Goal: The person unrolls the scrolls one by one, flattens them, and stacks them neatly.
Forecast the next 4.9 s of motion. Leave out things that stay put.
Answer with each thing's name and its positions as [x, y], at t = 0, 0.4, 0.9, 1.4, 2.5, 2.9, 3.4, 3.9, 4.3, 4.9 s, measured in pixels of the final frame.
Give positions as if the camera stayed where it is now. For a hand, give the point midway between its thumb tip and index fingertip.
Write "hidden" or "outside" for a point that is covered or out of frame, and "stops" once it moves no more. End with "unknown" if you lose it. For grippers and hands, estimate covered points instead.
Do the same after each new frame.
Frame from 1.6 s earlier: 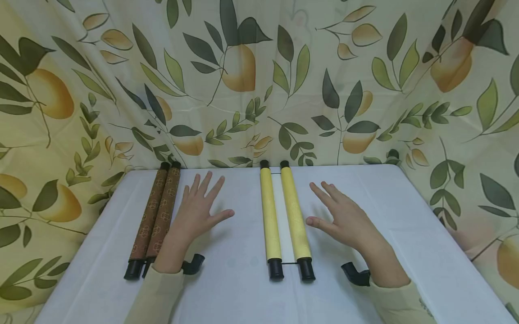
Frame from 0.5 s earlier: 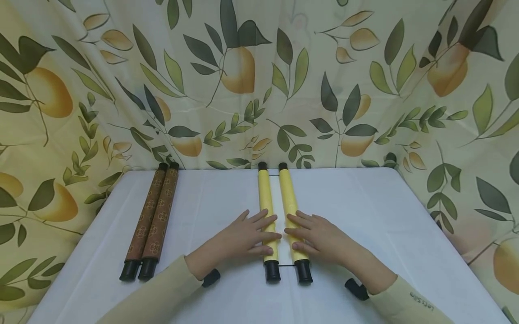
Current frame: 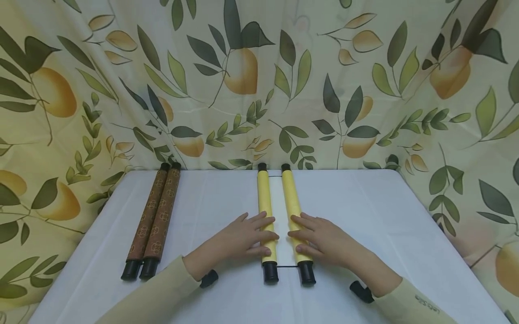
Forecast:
left hand: [283, 245] [282, 245] [277, 245] [274, 246] [266, 244] [259, 241] [258, 238] [256, 236] [253, 237] [249, 239]
right hand: [302, 242] [303, 242] [305, 242] [308, 244] [315, 245] [317, 245] [318, 244] [320, 243] [322, 243] [325, 242]

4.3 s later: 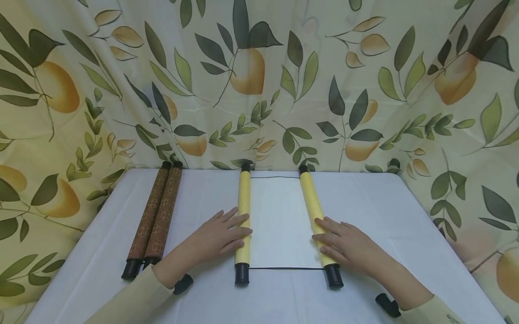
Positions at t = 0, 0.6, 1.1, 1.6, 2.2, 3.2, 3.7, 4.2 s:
left hand: [256, 238] [252, 240] [248, 239] [245, 241] [240, 240] [230, 240] [227, 240] [224, 238]
right hand: [326, 245] [328, 244] [332, 244] [335, 245] [340, 244] [346, 244] [348, 243] [354, 245]

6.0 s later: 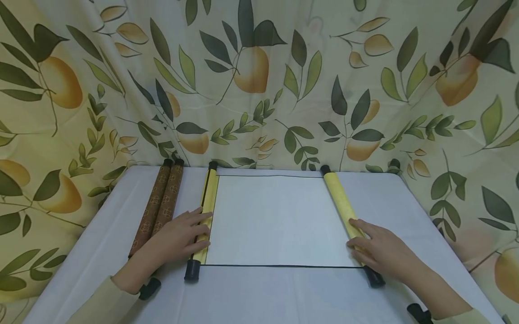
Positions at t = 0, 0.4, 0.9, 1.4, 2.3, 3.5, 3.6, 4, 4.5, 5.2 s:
left hand: [216, 241] [216, 239] [212, 240] [211, 239] [211, 239] [209, 238] [206, 238] [188, 234] [167, 217] [161, 212]

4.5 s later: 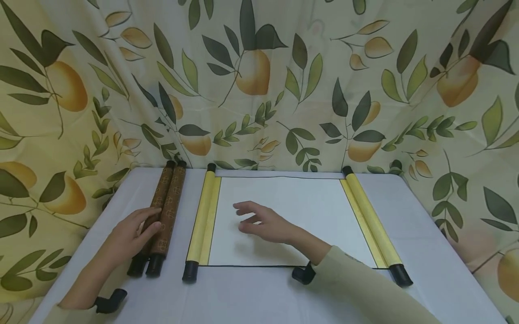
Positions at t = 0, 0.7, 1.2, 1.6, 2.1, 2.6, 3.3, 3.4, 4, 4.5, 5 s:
brown patterned scroll: [162, 213] [162, 213] [162, 220] [178, 218] [211, 211] [239, 207] [265, 201] [265, 201] [271, 204] stops
left hand: [170, 218] [164, 213] [165, 214] [183, 213] [218, 205] [245, 201] [270, 197] [270, 198] [273, 200] [271, 198] [268, 196]
right hand: [246, 217] [187, 211] [179, 210] [190, 206] [226, 198] [257, 197] [282, 194] [282, 196] [288, 201] [290, 198] [293, 197]

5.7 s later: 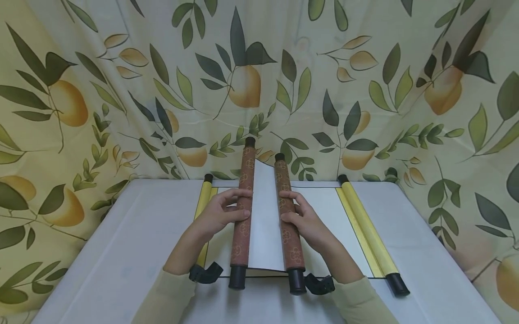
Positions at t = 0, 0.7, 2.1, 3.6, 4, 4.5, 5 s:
left hand: [259, 205] [257, 203] [254, 202] [251, 200] [250, 200] [248, 199] [246, 197]

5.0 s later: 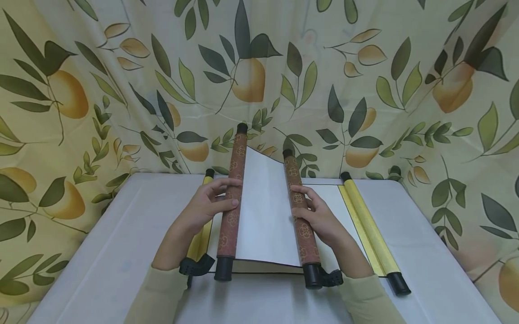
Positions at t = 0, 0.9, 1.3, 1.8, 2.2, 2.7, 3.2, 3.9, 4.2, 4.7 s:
left hand: [248, 194] [245, 193] [244, 192] [242, 191] [242, 191] [241, 190] [239, 189] [235, 187] [234, 187] [232, 185]

